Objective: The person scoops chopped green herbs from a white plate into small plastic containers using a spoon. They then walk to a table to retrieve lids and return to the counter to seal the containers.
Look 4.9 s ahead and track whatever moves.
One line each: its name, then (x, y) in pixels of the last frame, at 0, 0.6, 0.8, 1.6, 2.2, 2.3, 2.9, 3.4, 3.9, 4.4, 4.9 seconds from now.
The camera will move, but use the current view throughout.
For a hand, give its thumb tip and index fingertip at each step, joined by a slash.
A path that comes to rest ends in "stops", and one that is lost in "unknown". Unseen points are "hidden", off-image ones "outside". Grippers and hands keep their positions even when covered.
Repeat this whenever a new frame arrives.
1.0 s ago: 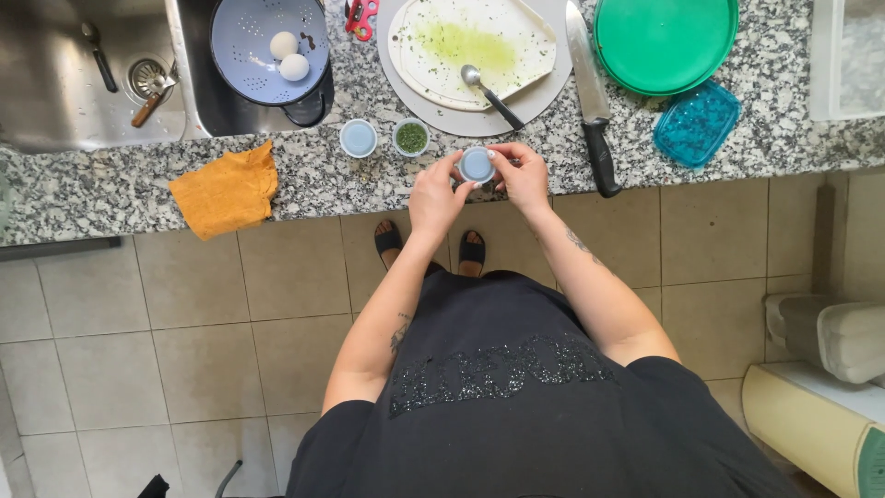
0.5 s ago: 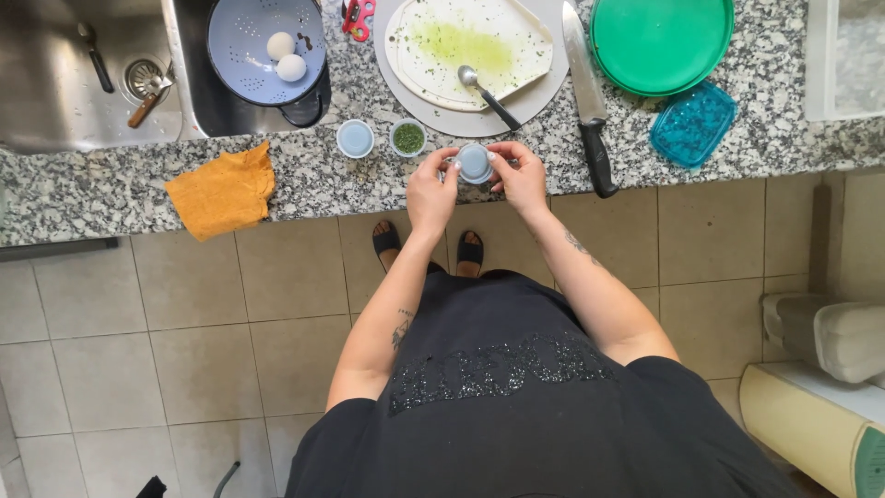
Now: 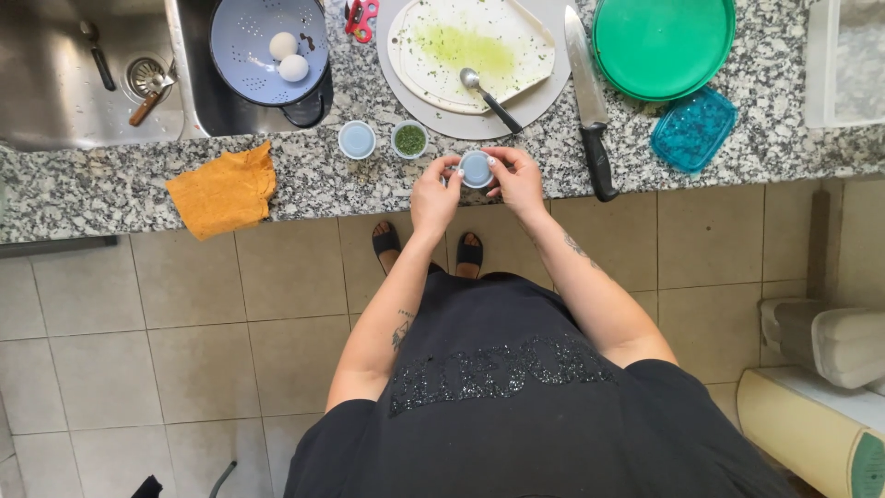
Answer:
small plastic herb container with bluish lid: (476, 169) (476, 171) (477, 171) (505, 157) stops
small plastic container of chopped herbs: (409, 140) (409, 140) (409, 140) (409, 140) (412, 145) (416, 154) (416, 163) stops
small round translucent lid: hidden hidden hidden (437, 202) (450, 151) (444, 151) (416, 160) stops
left hand: (461, 174)/(462, 162) (466, 159)/(467, 158) (467, 159)/(466, 158) (400, 167)/(447, 166) (420, 162)/(392, 106) (422, 171)/(394, 116) (406, 168)/(395, 152) (405, 168)/(398, 150) (401, 150)/(403, 149) stops
right hand: (490, 156)/(486, 149) (480, 149)/(479, 148) (480, 149)/(480, 148) (460, 190)/(461, 175) (460, 144)/(466, 140) (455, 144)/(462, 139) (427, 156)/(438, 152) (428, 154)/(440, 146) (420, 143)/(424, 142) stops

